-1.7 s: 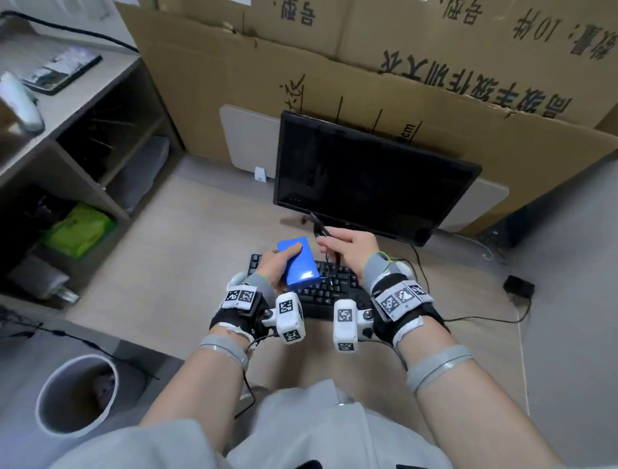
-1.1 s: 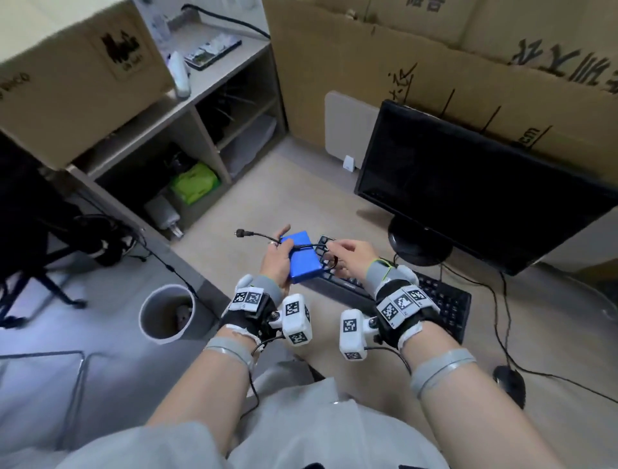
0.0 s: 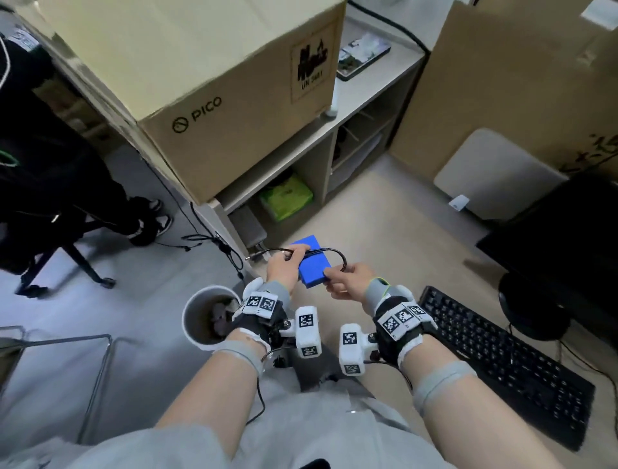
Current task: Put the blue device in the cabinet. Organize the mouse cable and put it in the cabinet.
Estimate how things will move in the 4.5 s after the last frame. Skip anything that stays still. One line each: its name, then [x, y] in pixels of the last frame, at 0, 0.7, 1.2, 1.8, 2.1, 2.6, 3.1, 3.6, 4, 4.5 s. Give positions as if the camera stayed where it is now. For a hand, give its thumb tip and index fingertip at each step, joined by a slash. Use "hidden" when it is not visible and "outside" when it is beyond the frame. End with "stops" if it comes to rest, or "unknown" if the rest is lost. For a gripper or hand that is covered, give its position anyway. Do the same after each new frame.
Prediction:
blue device with short black cable: [312, 261] [285, 243] [256, 234] [244, 227] stops
black power adapter with cable: outside outside outside outside outside outside outside outside outside [596, 372]
left hand: [305, 248]/[311, 250] [277, 233]/[280, 245] [267, 244]/[271, 248] [280, 246]/[278, 242] [328, 248]/[322, 243] [465, 311]/[470, 306] [578, 363]/[586, 364] outside outside outside
right hand: [325, 271]/[328, 273] [298, 248]/[305, 248] [268, 233]/[277, 242] [289, 236]/[286, 230] [344, 247]/[342, 242] [501, 332]/[496, 326] outside outside outside outside

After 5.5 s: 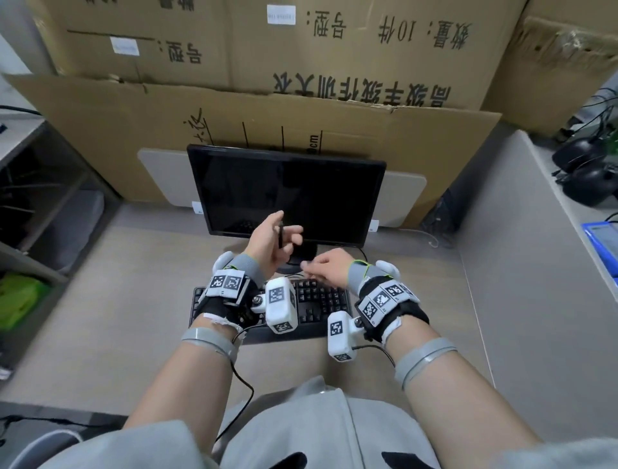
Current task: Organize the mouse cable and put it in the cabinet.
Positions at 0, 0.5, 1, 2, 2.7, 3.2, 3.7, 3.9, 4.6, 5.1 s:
black power adapter with cable: [286, 248] [289, 249] [256, 232] [303, 240] [271, 239] [280, 242] [283, 264] [290, 260] [286, 250] [292, 247]
left hand: [282, 213]/[299, 231] [277, 234]/[291, 249] [244, 211]/[270, 225] [265, 202]/[285, 243] [252, 198]/[276, 216] [264, 205]/[267, 239] [280, 216]/[269, 215] [279, 210]/[280, 216] [269, 220]/[281, 225] [287, 215]/[286, 234]
right hand: [300, 264]/[308, 279] [287, 222]/[282, 233] [280, 249]/[292, 264] [299, 208]/[299, 226] [276, 247]/[277, 247] [281, 248]/[271, 217] [271, 239]/[276, 249] [285, 229]/[288, 242] [291, 222]/[287, 236] [284, 227]/[301, 244]

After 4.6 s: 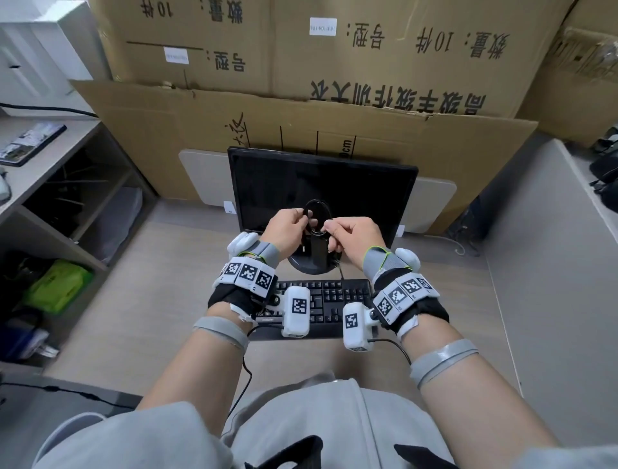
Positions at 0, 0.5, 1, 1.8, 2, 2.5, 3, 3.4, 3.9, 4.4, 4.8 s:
black power adapter with cable: [318, 250] [324, 247] [337, 249] [383, 273] [402, 275] [427, 262] [419, 268] [397, 286] [349, 287] [292, 279] [275, 273]
white zip tie: [448, 239] [448, 239] [448, 239] [448, 239] [448, 239] [448, 239] [444, 245] [412, 235] [363, 226] [312, 213] [267, 214]
left hand: [308, 219]/[318, 224] [326, 214]/[323, 233] [324, 209]/[333, 224] [396, 245]/[394, 258] [413, 244]/[415, 255] [426, 237]/[435, 244] [421, 242]/[430, 249] [399, 252]/[385, 252] [359, 252]/[355, 252] [300, 239]/[301, 241] [283, 238]/[285, 247]
right hand: [328, 221]/[324, 235] [322, 225]/[338, 242] [343, 210]/[342, 230] [397, 232]/[392, 238] [413, 231]/[409, 240] [456, 254]/[453, 252] [441, 270]/[443, 264] [424, 259]/[424, 254] [375, 262]/[372, 255] [323, 247]/[322, 242] [290, 247]/[289, 241]

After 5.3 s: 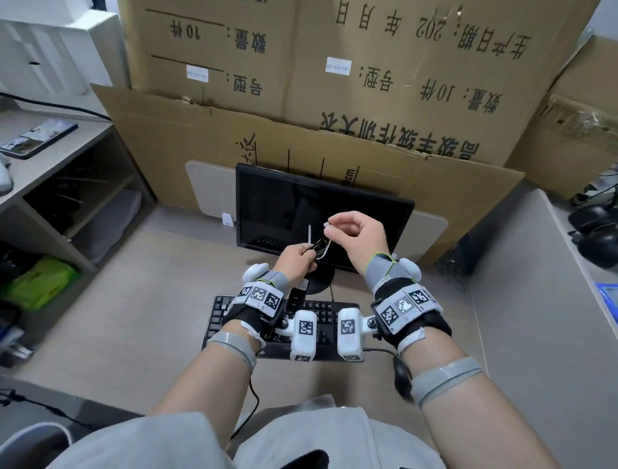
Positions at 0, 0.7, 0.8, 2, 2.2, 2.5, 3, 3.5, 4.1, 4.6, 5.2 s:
black power adapter with cable: [297, 295] [291, 302] [290, 302] [289, 295] [289, 295] [289, 297] [289, 294] [291, 295] [287, 281] [267, 292] [188, 294]
white zip tie: [319, 250] [320, 255] [319, 255] [317, 247] [316, 248] [316, 249] [316, 252] [311, 252] [299, 240] [279, 250] [205, 252]
left hand: [311, 255]/[317, 261] [312, 261]/[317, 270] [310, 261]/[314, 271] [305, 254]/[310, 265] [302, 255]/[306, 265] [303, 255]/[305, 266] [305, 249]/[311, 260] [305, 257]/[305, 267] [292, 246]/[295, 253] [276, 250]/[282, 261] [179, 245]/[195, 256]
right hand: [326, 231]/[330, 224] [318, 234]/[317, 232] [316, 235]/[316, 233] [318, 229]/[318, 226] [317, 230]/[316, 228] [316, 231]/[316, 229] [319, 241]/[317, 237] [308, 236]/[309, 240] [306, 226]/[308, 232] [284, 226]/[281, 245] [220, 225]/[213, 241]

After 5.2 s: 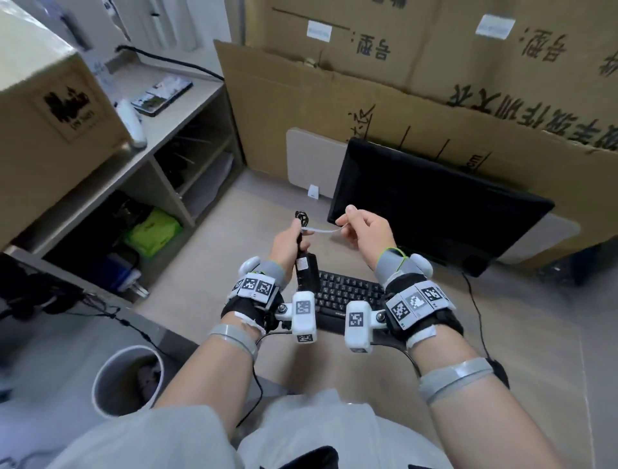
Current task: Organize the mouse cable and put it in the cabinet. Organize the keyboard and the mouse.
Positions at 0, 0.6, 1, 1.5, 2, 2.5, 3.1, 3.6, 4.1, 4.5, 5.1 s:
black power adapter with cable: [307, 272] [266, 244] [216, 229] [208, 153] hidden hidden hidden hidden hidden hidden hidden
white zip tie: [321, 231] [258, 211] [204, 200] [209, 136] hidden hidden hidden hidden hidden hidden hidden
black keyboard: [338, 302] [338, 302] [338, 302] [338, 302] [338, 302] [338, 302] [375, 303] [374, 304] [362, 315] [356, 324] [353, 326]
left hand: [298, 221]/[313, 234] [235, 205]/[251, 213] [196, 222]/[201, 223] [185, 200]/[183, 199] [192, 200]/[192, 203] [219, 200]/[222, 198] [342, 286]/[323, 284] [340, 290]/[307, 278] [328, 296]/[303, 280] [322, 307]/[297, 294] [326, 290]/[308, 284]
right hand: [350, 208]/[339, 223] [266, 246]/[266, 248] [217, 233]/[219, 233] [212, 160]/[213, 154] [202, 158]/[214, 151] [243, 182]/[245, 178] [390, 296]/[398, 292] [409, 314]/[426, 310] [393, 331]/[417, 333] [389, 339]/[413, 341] [386, 340]/[412, 342]

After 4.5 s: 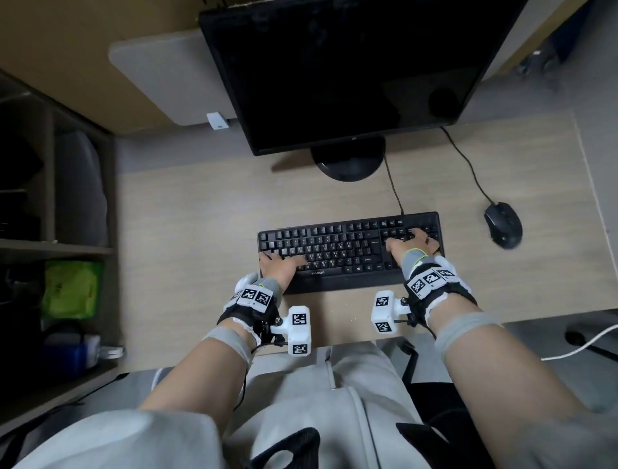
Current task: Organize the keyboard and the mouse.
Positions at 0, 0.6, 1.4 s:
black keyboard: [350, 253] [347, 258] [365, 256]
left hand: [306, 259]/[273, 256] [300, 243]/[277, 242] [423, 246]/[383, 241]
right hand: [390, 248]/[413, 234] [388, 252]/[413, 236] [508, 225]/[516, 209]

